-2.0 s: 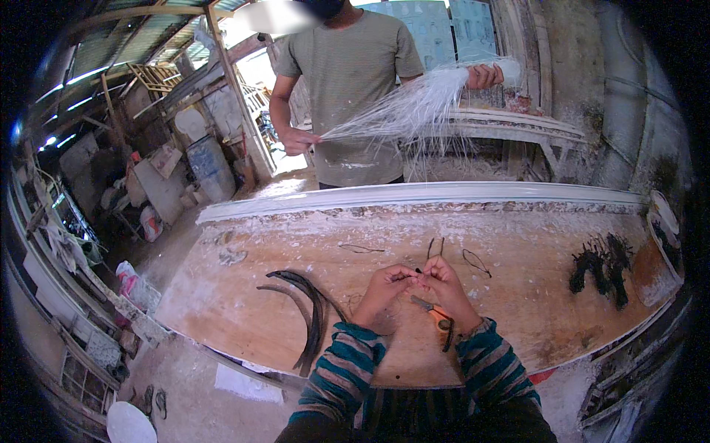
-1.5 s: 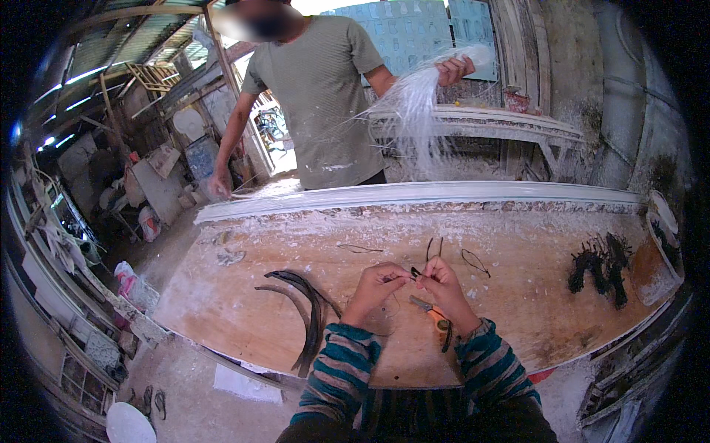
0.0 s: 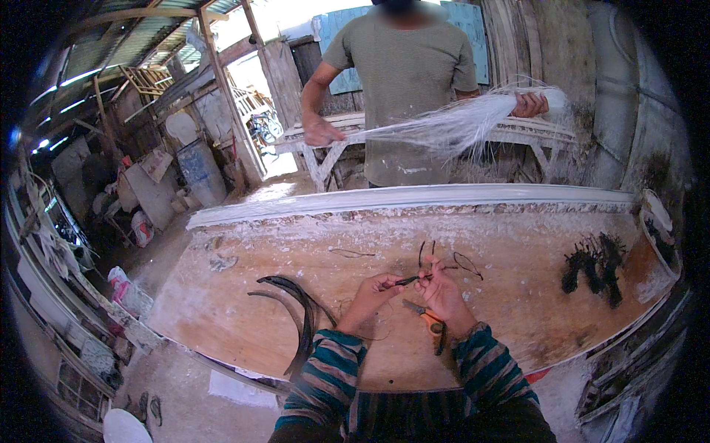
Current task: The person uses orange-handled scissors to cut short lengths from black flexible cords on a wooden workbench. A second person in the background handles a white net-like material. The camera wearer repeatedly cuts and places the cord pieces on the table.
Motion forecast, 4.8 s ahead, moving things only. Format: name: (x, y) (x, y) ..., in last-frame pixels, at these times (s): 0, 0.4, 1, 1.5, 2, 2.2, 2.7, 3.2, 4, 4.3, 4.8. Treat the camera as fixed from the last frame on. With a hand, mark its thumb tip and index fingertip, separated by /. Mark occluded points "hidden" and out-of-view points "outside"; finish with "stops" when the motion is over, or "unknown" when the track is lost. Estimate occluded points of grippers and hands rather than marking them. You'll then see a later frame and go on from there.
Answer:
black cord loop: (413, 279) (421, 282) (397, 276) (414, 290) (409, 274) (392, 279) (381, 292) (408, 280) (387, 280) (371, 286) (420, 274)
left hand: (400, 289)/(403, 282) (400, 286)/(403, 286) (381, 275)/(383, 276) (404, 292)/(405, 295) (394, 279)/(390, 279) (377, 272)/(374, 271) (374, 274)/(373, 273) (398, 287)/(397, 285) (369, 266)/(368, 262) (364, 265)/(364, 259) (412, 284)/(412, 278)
right hand: (432, 268)/(428, 258) (412, 282)/(413, 270) (420, 274)/(412, 268) (422, 279)/(425, 274) (429, 273)/(429, 267) (408, 290)/(410, 284) (386, 314)/(385, 307) (415, 281)/(421, 278) (399, 294)/(400, 289) (374, 308)/(375, 303) (424, 271)/(425, 269)

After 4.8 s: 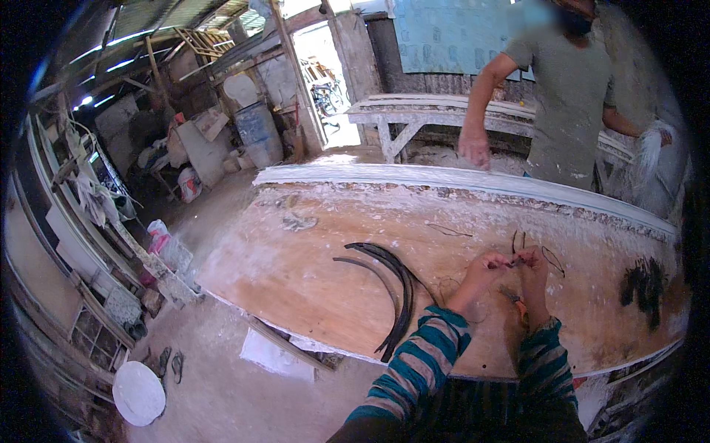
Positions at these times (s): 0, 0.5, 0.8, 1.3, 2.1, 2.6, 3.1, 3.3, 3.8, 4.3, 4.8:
black cord loop: (514, 261) (521, 265) (499, 253) (469, 268) (514, 278) (470, 261) (471, 271) (473, 264) (511, 276) (498, 253) (456, 262)
left hand: (505, 269)/(506, 264) (512, 275)/(510, 276) (484, 250)/(481, 253) (465, 244)/(466, 245) (514, 287)/(511, 286) (460, 241)/(454, 246) (469, 251)/(466, 253) (470, 256)/(471, 256) (507, 288)/(506, 287) (484, 260)/(481, 263) (450, 244)/(448, 248)
right hand: (518, 258)/(520, 256) (534, 245)/(534, 239) (517, 257)/(518, 255) (473, 291)/(472, 285) (524, 252)/(528, 245) (479, 279)/(480, 273) (472, 287)/(474, 282) (475, 276)/(481, 274) (522, 252)/(524, 247) (515, 252)/(516, 249) (468, 278)/(465, 276)

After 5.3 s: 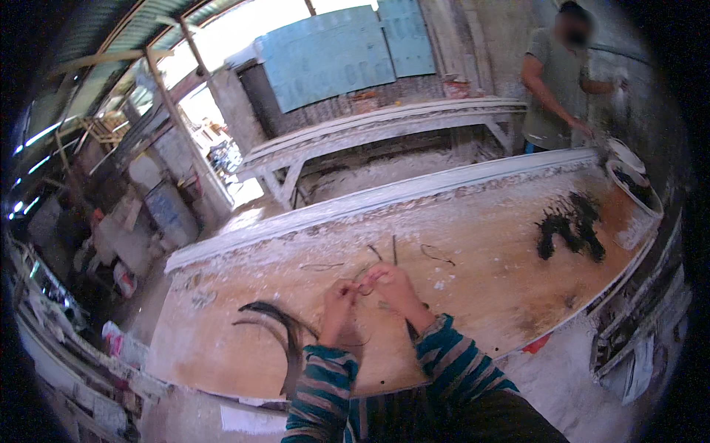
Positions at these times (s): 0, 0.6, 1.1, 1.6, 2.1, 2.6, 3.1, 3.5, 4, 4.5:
black cord loop: (363, 281) (384, 286) (336, 288) (343, 284) (389, 281) (352, 276) (331, 299) (419, 251) (429, 251) (429, 251)
black cord strip: (395, 253) (395, 253) (395, 253) (395, 253) (395, 253) (395, 253) (395, 253) (395, 253) (395, 253) (391, 287)
left hand: (355, 288)/(356, 289) (388, 299)/(388, 299) (337, 277)/(338, 278) (344, 278)/(347, 277) (398, 301)/(397, 303) (340, 276)/(343, 276) (318, 273)/(323, 277) (362, 271)/(363, 267) (387, 288)/(394, 280) (388, 287)/(393, 275)
right hand: (364, 282)/(366, 280) (396, 256)/(396, 252) (368, 286)/(362, 285) (371, 281)/(373, 279) (398, 259)/(397, 255) (381, 272)/(383, 271) (350, 307)/(356, 304) (413, 279)/(416, 277) (422, 275)/(421, 268) (404, 295)/(400, 287)

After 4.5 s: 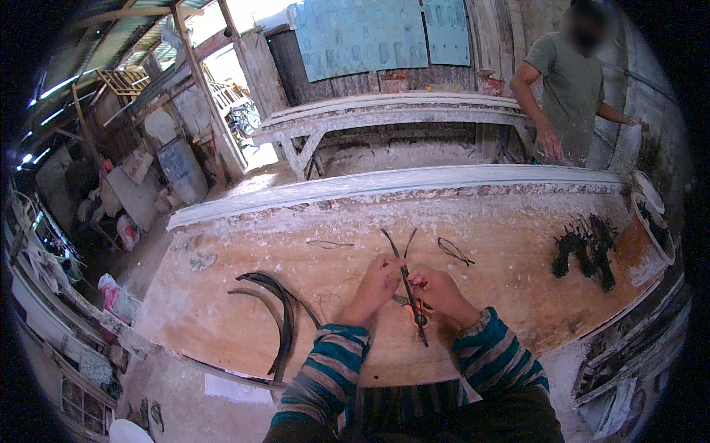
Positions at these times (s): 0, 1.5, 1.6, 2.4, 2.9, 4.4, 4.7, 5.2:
black cord strip: (407, 282) (424, 247) (426, 245) (405, 246) (401, 250) (381, 255) (380, 257) (373, 260)
left hand: (398, 277)/(406, 266) (372, 260)/(376, 254) (372, 261)/(376, 255) (408, 275)/(411, 274) (408, 276)/(411, 275) (403, 270)/(410, 274) (407, 270)/(409, 276) (402, 267)/(400, 275)
right hand: (413, 288)/(411, 280) (475, 238)/(465, 237) (479, 236)/(468, 233) (419, 275)/(415, 274) (417, 278)/(417, 277) (412, 287)/(408, 280) (418, 270)/(415, 270) (415, 278)/(408, 274)

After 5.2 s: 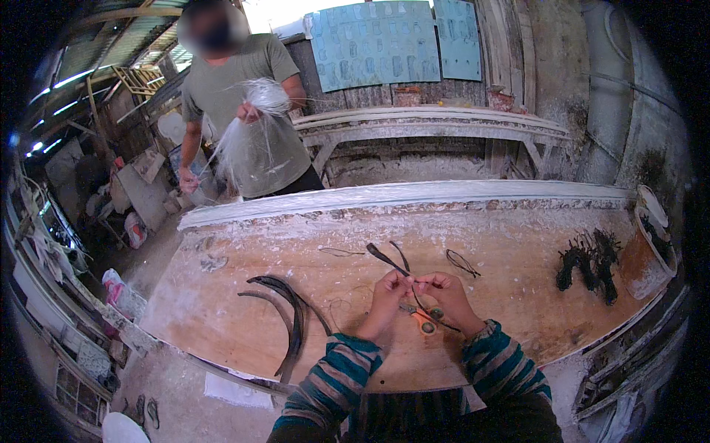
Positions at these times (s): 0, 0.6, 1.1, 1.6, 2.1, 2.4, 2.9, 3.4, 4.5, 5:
black cord strip: (390, 262) (398, 279) (414, 255) (422, 255) (424, 254) (433, 257) (428, 273) (421, 283) (432, 277) (416, 282)
left hand: (411, 277)/(408, 284) (416, 286)/(414, 282) (415, 285)/(412, 282) (414, 284)/(414, 281) (412, 283)/(413, 280) (412, 286)/(415, 282) (415, 287)/(414, 280) (416, 289)/(413, 283) (411, 291)/(413, 285) (409, 282)/(410, 279)

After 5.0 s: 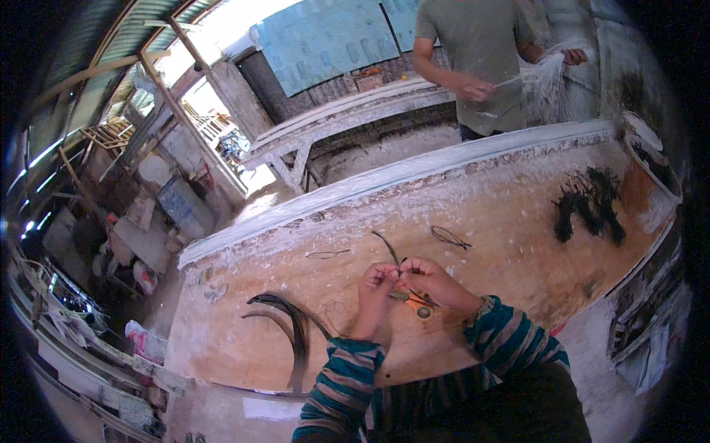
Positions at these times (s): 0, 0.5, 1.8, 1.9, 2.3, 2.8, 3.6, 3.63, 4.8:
black cord strip: (402, 269) (401, 269) (408, 262) (406, 262) (403, 274) (395, 278) (416, 258) (417, 257) (430, 269)
left hand: (395, 271)/(396, 268) (396, 278)/(396, 267) (387, 270)/(386, 268) (388, 270)/(391, 265) (396, 279)/(398, 276) (385, 274)/(385, 273) (407, 276)/(401, 256) (404, 276)/(400, 258) (423, 297)/(421, 294)
right hand: (402, 276)/(400, 275) (408, 268)/(402, 269) (408, 276)/(412, 273) (407, 276)/(413, 273) (404, 284)/(408, 279) (402, 284)/(404, 275) (414, 263)/(415, 260) (416, 261)/(416, 258) (435, 246)/(438, 238)

